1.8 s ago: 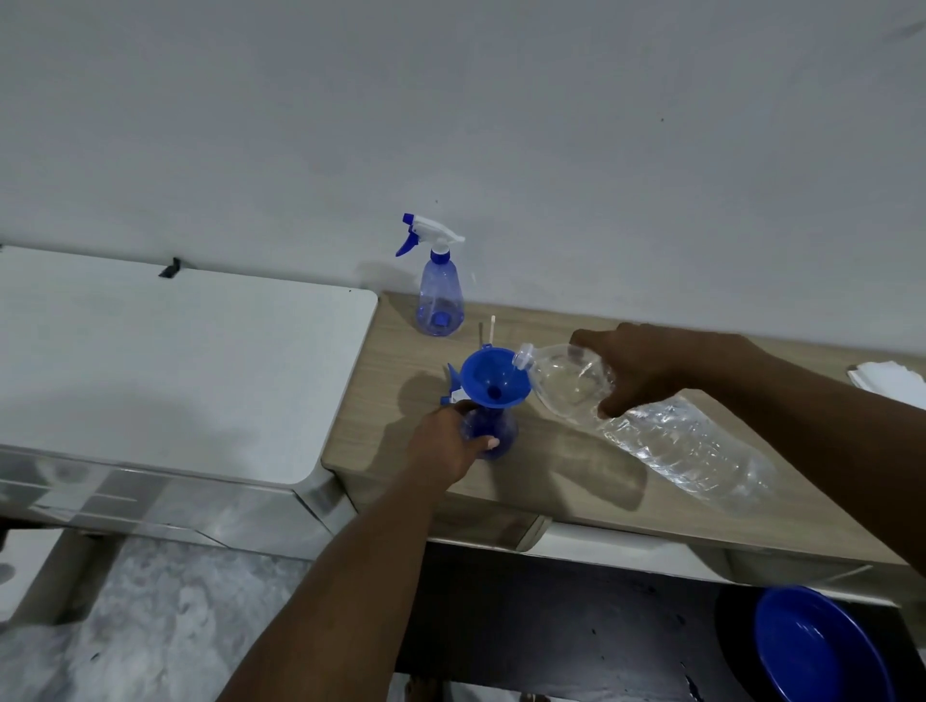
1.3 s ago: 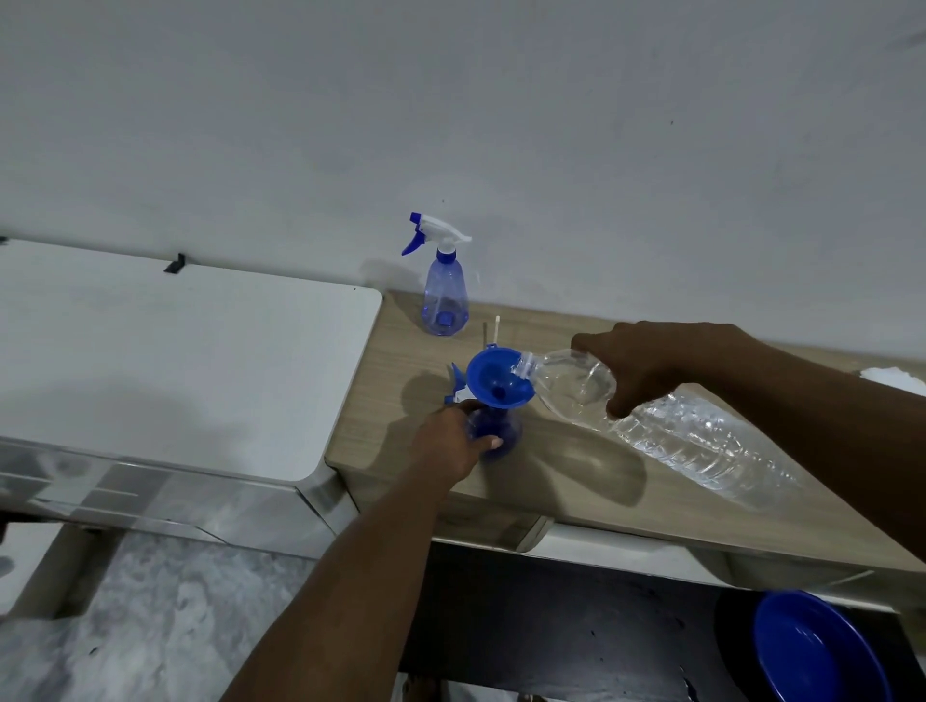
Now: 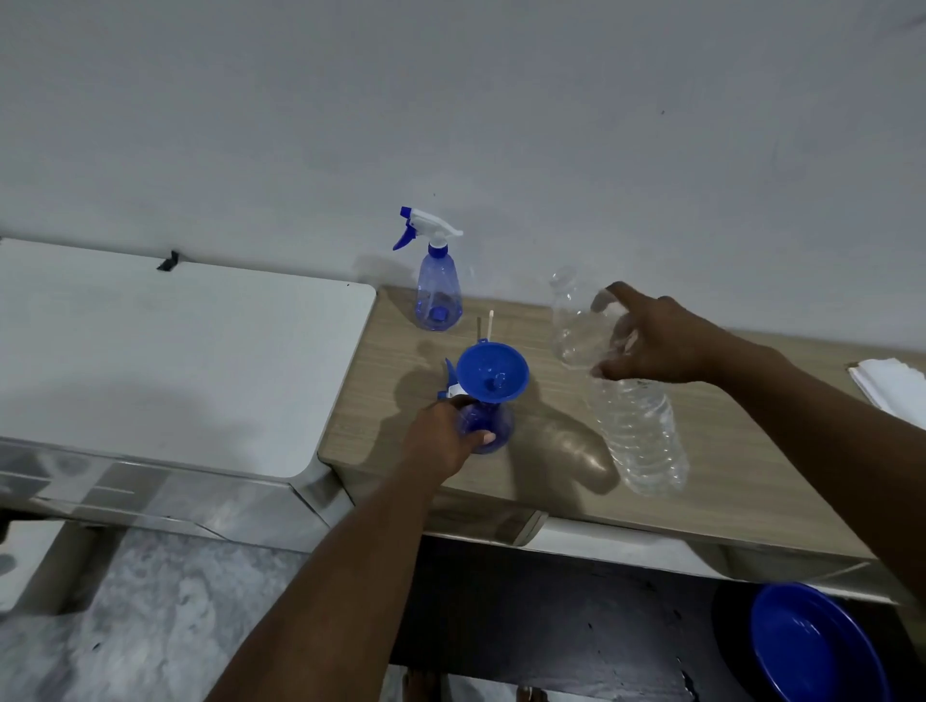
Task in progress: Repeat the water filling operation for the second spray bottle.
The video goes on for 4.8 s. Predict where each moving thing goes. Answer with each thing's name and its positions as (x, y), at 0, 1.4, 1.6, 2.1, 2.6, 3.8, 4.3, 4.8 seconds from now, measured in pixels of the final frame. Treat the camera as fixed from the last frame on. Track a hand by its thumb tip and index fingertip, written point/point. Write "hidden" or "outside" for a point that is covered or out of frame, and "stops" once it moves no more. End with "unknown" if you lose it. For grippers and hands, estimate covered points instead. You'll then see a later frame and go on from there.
clear plastic water bottle: (622, 391) (590, 308) stops
blue funnel: (492, 372) (489, 373) (491, 368) (494, 360) (523, 363) (539, 439) stops
round blue spray bottle: (486, 426) (483, 433) (485, 428) (485, 426) (485, 420) (480, 436) (437, 426) (438, 414)
white and blue trigger spray head: (453, 385) (453, 385) (453, 385) (453, 385) (453, 385) (453, 385) (464, 384) (467, 290)
left hand: (495, 438)/(484, 411) (482, 425)/(476, 419) (485, 434)/(478, 410) (492, 436)/(478, 404) (490, 437)/(481, 402) (489, 454)/(473, 421) (446, 441)/(429, 409) (444, 431)/(432, 397)
right hand: (593, 376)/(594, 314) (466, 413)/(498, 331) (469, 404)/(500, 326) (469, 396)/(502, 318) (511, 385)/(537, 323) (533, 395)/(535, 371) (483, 403)/(464, 369) (492, 306)/(482, 303)

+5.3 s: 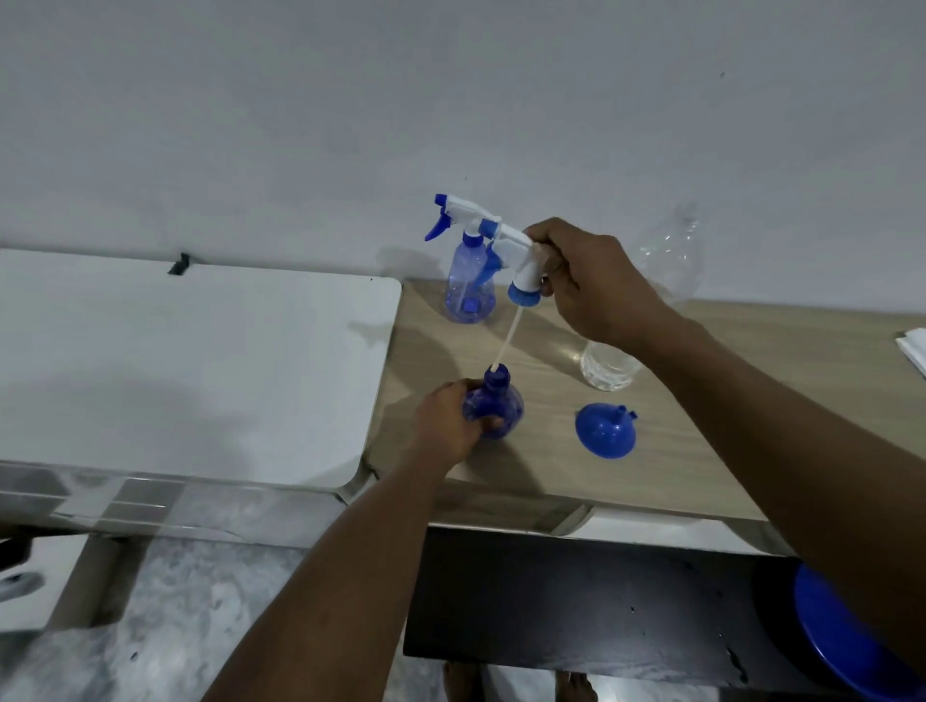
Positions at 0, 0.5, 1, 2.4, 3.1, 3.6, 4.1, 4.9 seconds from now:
round blue spray bottle: (493, 405) (492, 411) (489, 413) (504, 419) (620, 499) (631, 502) (567, 445) (534, 301)
white and blue trigger spray head: (514, 252) (485, 347) (481, 346) (501, 350) (563, 396) (566, 402) (544, 347) (530, 249)
left hand: (505, 421)/(486, 386) (504, 423)/(485, 387) (497, 424)/(483, 390) (507, 428)/(502, 393) (435, 398)/(436, 383) (427, 404)/(429, 385) (431, 393)/(433, 373) (455, 342)/(454, 324)
right hand: (549, 246)/(526, 242) (495, 369)/(492, 338) (489, 380)/(485, 335) (489, 382)/(509, 355) (542, 412)/(537, 412) (546, 418)/(547, 422) (537, 355)/(552, 360) (551, 258)/(550, 244)

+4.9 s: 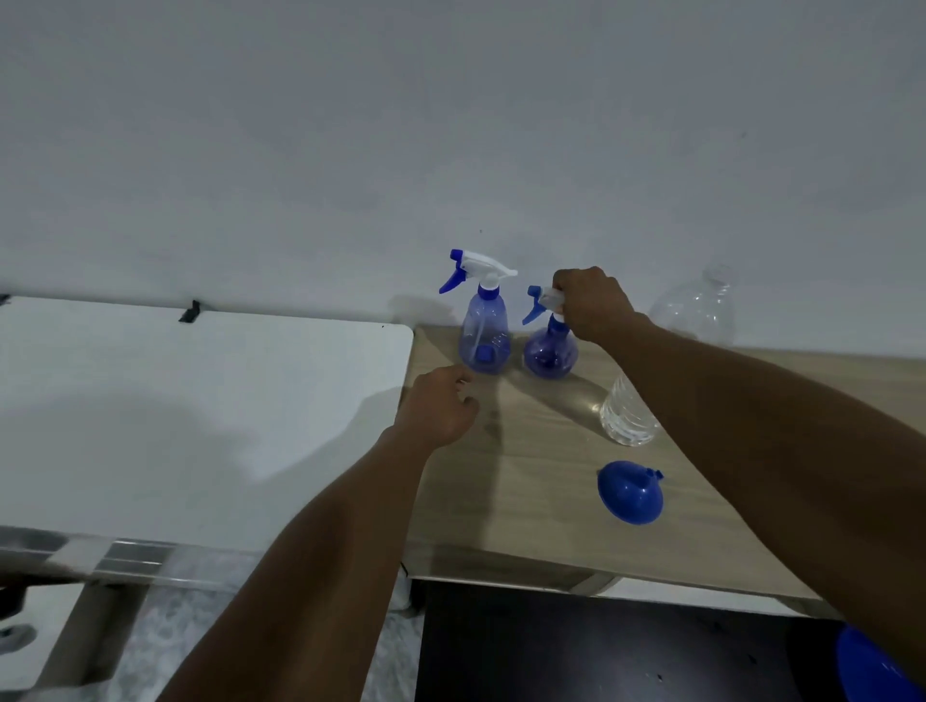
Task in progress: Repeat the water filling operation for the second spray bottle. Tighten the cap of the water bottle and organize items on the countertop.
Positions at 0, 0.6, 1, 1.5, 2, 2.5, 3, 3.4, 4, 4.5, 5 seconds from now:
clear plastic water bottle: (673, 340) (673, 340) (673, 340) (685, 367) (708, 374) (705, 374) (697, 378) (718, 379) (736, 386) (740, 305) (717, 302)
blue funnel: (631, 491) (631, 491) (631, 491) (631, 491) (631, 491) (631, 491) (631, 491) (631, 491) (632, 490) (621, 375) (618, 364)
white bottle cap: (754, 499) (754, 499) (751, 482) (777, 407) (818, 290) (805, 292) (789, 293) (794, 293) (801, 300) (814, 204) (773, 214)
left hand: (470, 400)/(469, 379) (522, 430)/(518, 404) (668, 411)/(609, 350) (709, 417)/(649, 364) (741, 427)/(668, 370) (739, 426)/(674, 371) (730, 425)/(666, 367) (733, 427)/(668, 367) (641, 484)/(632, 471) (629, 361)/(623, 357) (627, 350)/(621, 344)
right hand: (569, 311)/(567, 297) (587, 402)/(584, 390) (740, 494)/(727, 464) (788, 365)/(781, 375) (782, 294)/(774, 278) (757, 292)/(798, 281) (762, 289)/(769, 277) (760, 289)/(778, 283) (763, 311)/(762, 308) (795, 202)/(785, 219) (746, 221)/(749, 225)

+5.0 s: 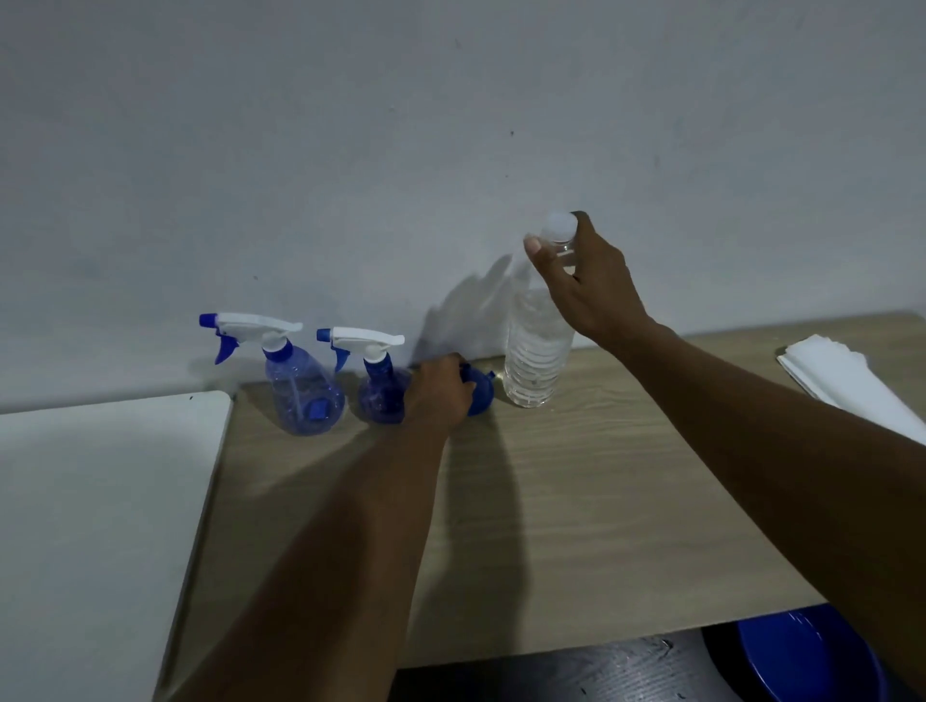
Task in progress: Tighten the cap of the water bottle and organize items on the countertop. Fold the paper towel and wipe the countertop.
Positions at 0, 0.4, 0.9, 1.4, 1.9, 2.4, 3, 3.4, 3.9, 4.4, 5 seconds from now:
white paper towel sheet: (848, 381) (848, 381) (848, 381) (848, 381) (867, 391) (855, 386) (838, 393) (839, 385) (778, 382) (667, 402) (442, 487)
left hand: (468, 381)/(464, 373) (489, 404)/(483, 395) (676, 487)/(671, 480) outside/(919, 425) (920, 436)/(895, 419) (902, 429)/(884, 432) (852, 423)/(848, 408) (830, 394)/(833, 405) (787, 366)/(791, 364) (647, 372)/(640, 367) (376, 493)/(365, 484)
right hand: (531, 237)/(545, 237) (590, 326)/(610, 318) (821, 507)/(824, 507) outside outside outside (899, 427)/(886, 411) (873, 429)/(862, 413) (903, 407)/(885, 392) (775, 432)/(741, 435) (491, 517)/(491, 471)

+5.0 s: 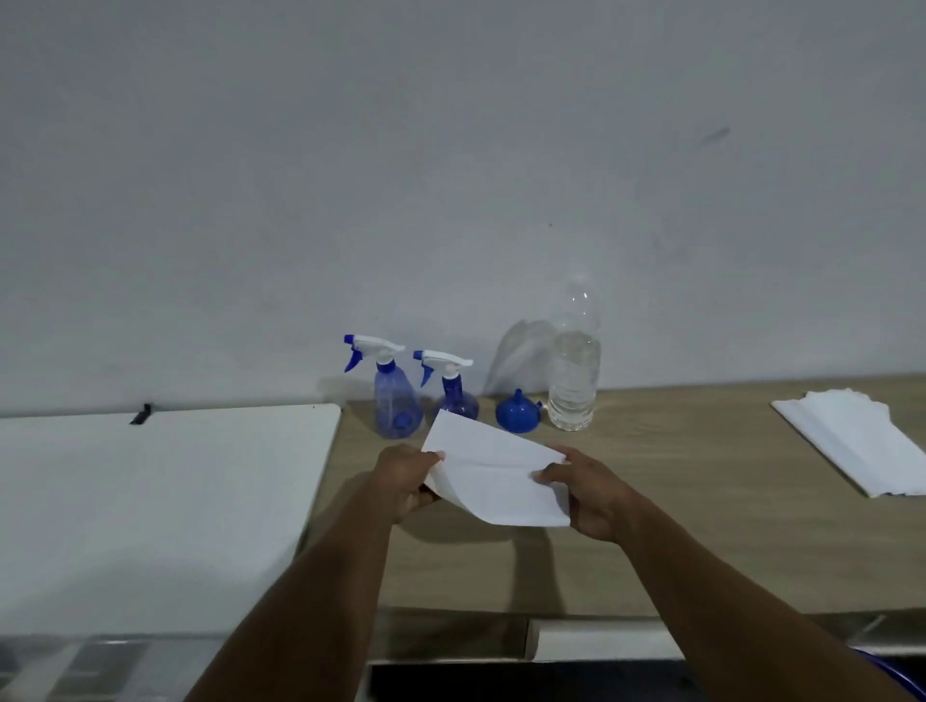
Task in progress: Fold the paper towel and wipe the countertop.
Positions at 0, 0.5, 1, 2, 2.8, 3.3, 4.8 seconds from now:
white paper towel sheet: (495, 472) (455, 475) (447, 476) (419, 465) (420, 461) (446, 461) (448, 480)
left hand: (447, 459)/(439, 458) (395, 450)/(392, 433) (397, 466)/(392, 461) (364, 503)/(369, 477) (349, 498)/(350, 472) (368, 491)/(372, 467) (327, 522)/(333, 494)
right hand: (530, 480)/(532, 456) (507, 457)/(494, 440) (495, 470)/(495, 468) (460, 490)/(455, 483) (394, 486)/(385, 465) (421, 477)/(416, 451) (425, 504)/(458, 477)

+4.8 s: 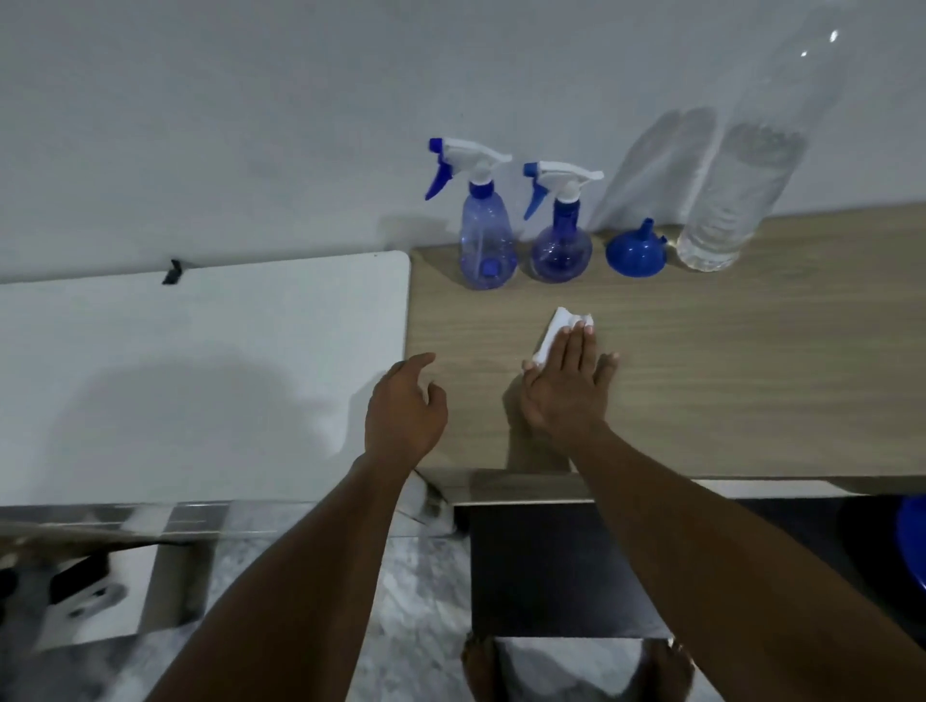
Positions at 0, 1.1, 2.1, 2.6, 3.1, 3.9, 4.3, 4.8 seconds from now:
white paper towel sheet: (561, 336) (627, 393) (603, 408) (427, 412) (632, 483) outside outside outside
left hand: (432, 386)/(432, 355) (581, 421)/(574, 387) (429, 450)/(433, 415) (336, 457)/(338, 427) (502, 446)/(503, 405) outside outside outside
right hand: (535, 363)/(570, 332) (651, 439)/(637, 393) (554, 428)/(614, 412) (425, 454)/(427, 412) (634, 463)/(618, 466) outside outside outside

